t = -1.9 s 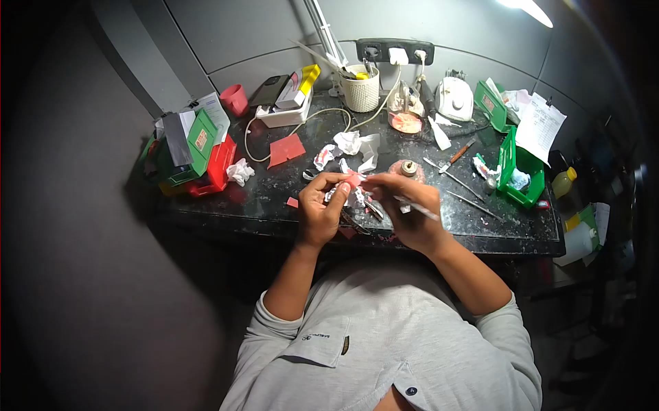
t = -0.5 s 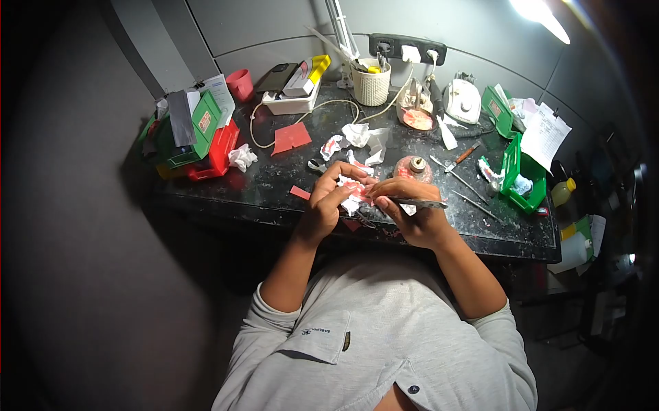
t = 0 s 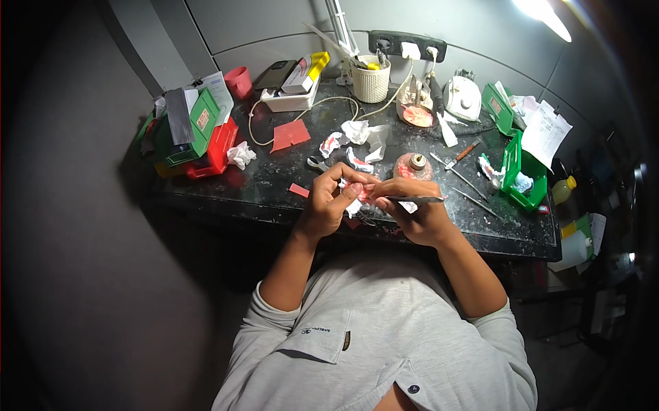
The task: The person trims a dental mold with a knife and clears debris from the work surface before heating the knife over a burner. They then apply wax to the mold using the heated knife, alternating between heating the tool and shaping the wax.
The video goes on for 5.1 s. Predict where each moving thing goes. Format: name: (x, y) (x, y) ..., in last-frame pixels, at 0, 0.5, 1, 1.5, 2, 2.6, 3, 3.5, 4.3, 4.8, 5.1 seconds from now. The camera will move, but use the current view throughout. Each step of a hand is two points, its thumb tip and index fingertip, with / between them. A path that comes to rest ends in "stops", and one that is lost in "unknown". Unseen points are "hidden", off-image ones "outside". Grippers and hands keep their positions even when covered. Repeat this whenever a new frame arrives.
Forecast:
white dental mold with pink wax: (354, 195) (358, 207) (359, 212) (360, 213) (360, 200) (363, 199) (360, 203) (357, 188) (350, 185) stops
flat steel knife: (412, 199) (417, 197) (418, 196) (418, 196) (426, 191) (398, 228) (423, 229) (522, 190) (395, 227) stops
small pink wax offcut: hidden (372, 210) (374, 218) (374, 219) (374, 200) (378, 195) (418, 189) (487, 192) stops
left hand: (358, 181)/(364, 181) (366, 193)/(369, 191) (370, 203)/(370, 197) (370, 207)/(369, 197) (370, 190)/(372, 180) (374, 194)/(374, 181) (370, 192)/(372, 183) (363, 180)/(370, 175) (355, 180)/(362, 173) stops
right hand: (377, 199)/(377, 195) (386, 203)/(382, 200) (398, 208)/(389, 207) (405, 209)/(392, 209) (400, 193)/(393, 194) (391, 206)/(386, 190) (426, 193)/(423, 184) (500, 159)/(495, 147) (371, 204)/(370, 186) (369, 204)/(371, 185) (374, 207)/(371, 186)

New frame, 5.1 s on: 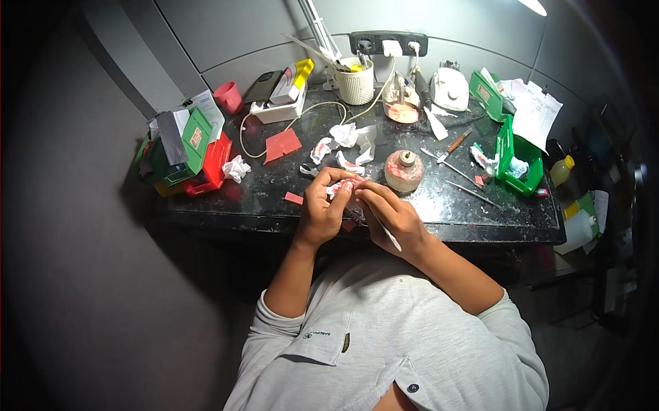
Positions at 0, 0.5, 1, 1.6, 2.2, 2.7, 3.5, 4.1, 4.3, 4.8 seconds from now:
flat steel knife: (384, 228) (386, 228) (408, 223) (403, 227) (397, 225) (391, 227) stops
left hand: (347, 181)/(353, 176) (350, 182)/(355, 178) (347, 179)/(352, 172) (345, 177)/(345, 163) (347, 184)/(353, 170) stops
right hand: (366, 207)/(360, 188) (368, 210)/(362, 190) (382, 193)/(382, 183) (378, 197)/(373, 178) (370, 204)/(362, 189) (364, 203)/(358, 189) (363, 199)/(358, 188) (362, 203)/(357, 188) (364, 208)/(357, 190) (371, 216)/(357, 190)

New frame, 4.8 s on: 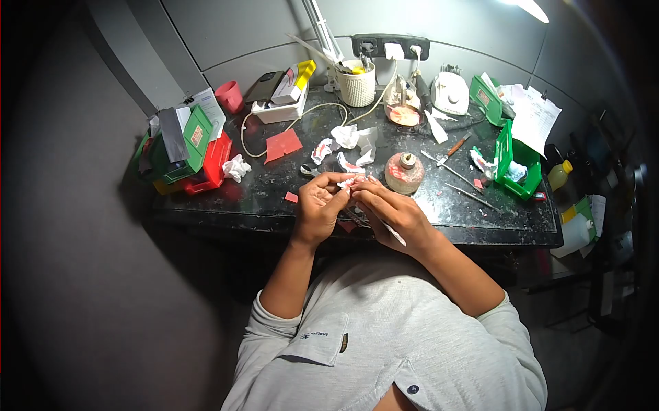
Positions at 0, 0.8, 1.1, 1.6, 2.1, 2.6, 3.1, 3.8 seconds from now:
white dental mold with pink wax: (349, 184) (353, 192) (352, 196) (352, 200) (350, 202) (348, 202) (347, 202) (357, 204)
flat steel knife: (388, 227) (401, 223) (405, 219) (407, 213) (414, 210) (405, 218) (404, 225) (394, 224)
right hand: (372, 217)/(358, 191) (386, 223)/(366, 192) (387, 218)/(366, 193) (379, 205)/(370, 194) (379, 196)/(374, 186) (372, 207)/(366, 198) (374, 210)/(364, 197) (376, 204)/(370, 184)

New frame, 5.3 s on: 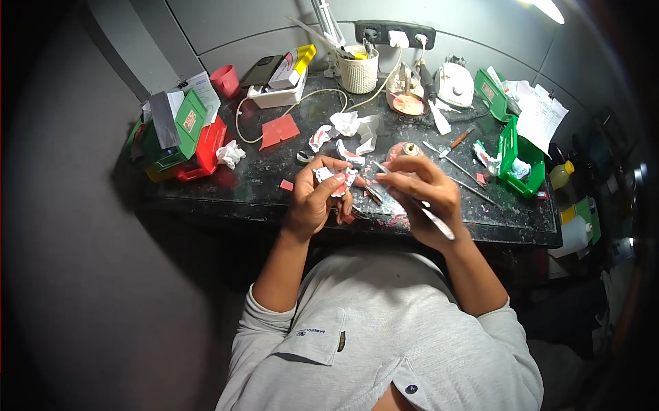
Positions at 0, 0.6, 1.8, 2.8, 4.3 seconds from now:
flat steel knife: (422, 209) (399, 220) (393, 232) (399, 216) (392, 223)
left hand: (338, 173)/(346, 164) (343, 176)/(346, 167) (336, 173)/(340, 166) (348, 179)/(356, 165) (349, 181)/(355, 168)
right hand: (390, 188)/(381, 175) (367, 191)/(360, 179) (366, 204)/(356, 184) (374, 200)/(362, 182) (370, 206)/(361, 185)

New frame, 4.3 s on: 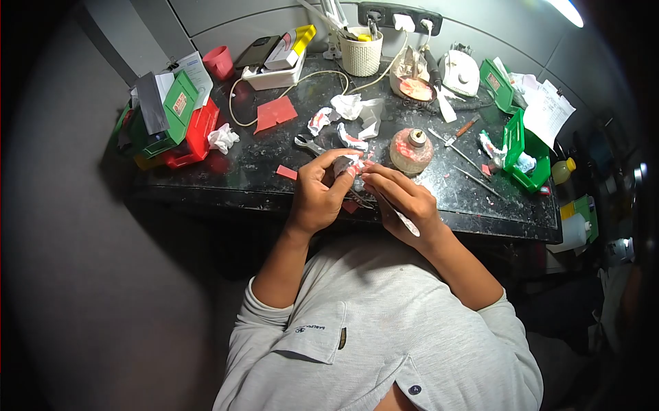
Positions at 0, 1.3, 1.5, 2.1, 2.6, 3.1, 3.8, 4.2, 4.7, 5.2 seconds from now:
flat steel knife: (398, 214) (389, 222) (387, 223) (457, 201) (414, 201) (414, 188) (405, 187) (403, 185) (402, 185) (421, 179)
left hand: (352, 168)/(359, 155) (346, 161)/(350, 150) (344, 161)/(350, 150) (311, 141)/(355, 142) (331, 160)/(358, 141) (342, 157)/(353, 151) (343, 169)/(352, 153) (341, 158)/(357, 156) (347, 164)/(353, 155) (348, 167)/(358, 152)
right hand: (375, 195)/(367, 173) (368, 183)/(362, 170) (365, 187)/(361, 169) (420, 166)/(419, 157) (374, 185)/(367, 174) (379, 180)/(378, 171) (367, 183)/(368, 176) (364, 179)/(366, 173) (366, 178)/(367, 174) (384, 167)/(381, 158)

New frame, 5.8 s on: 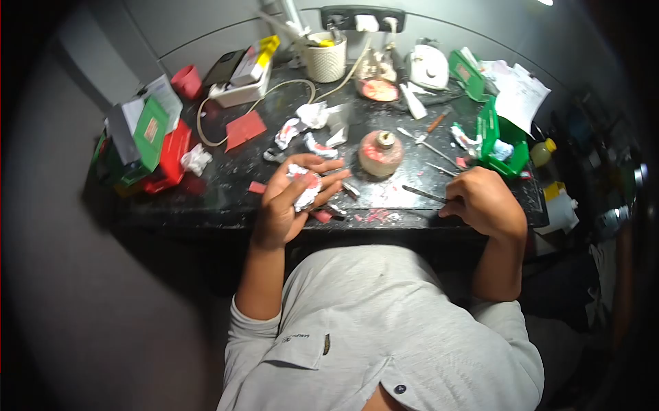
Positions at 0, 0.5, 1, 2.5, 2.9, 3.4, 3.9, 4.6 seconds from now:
white dental mold with pink wax: (305, 186) (288, 178) (291, 87) (303, 106) (308, 105) (311, 107) (316, 115) (312, 113)
flat steel knife: (430, 196) (439, 186) stops
wooden-handled wax knife: (433, 125) (433, 125) (453, 105) (442, 99) (430, 104) (428, 104) (428, 102) (425, 107)
left hand: (307, 169)/(320, 157) (243, 151)/(290, 151) (249, 55)/(298, 66) (274, 70)/(320, 87) (311, 91)/(327, 84) (316, 101)/(329, 87) (316, 105)/(331, 96) (321, 104)/(328, 93)
right hand: (446, 207)/(461, 204) (454, 149)/(451, 143) (452, 115)/(447, 108) (454, 82)/(446, 80) (448, 88)/(438, 82) (443, 91)/(436, 87) stops

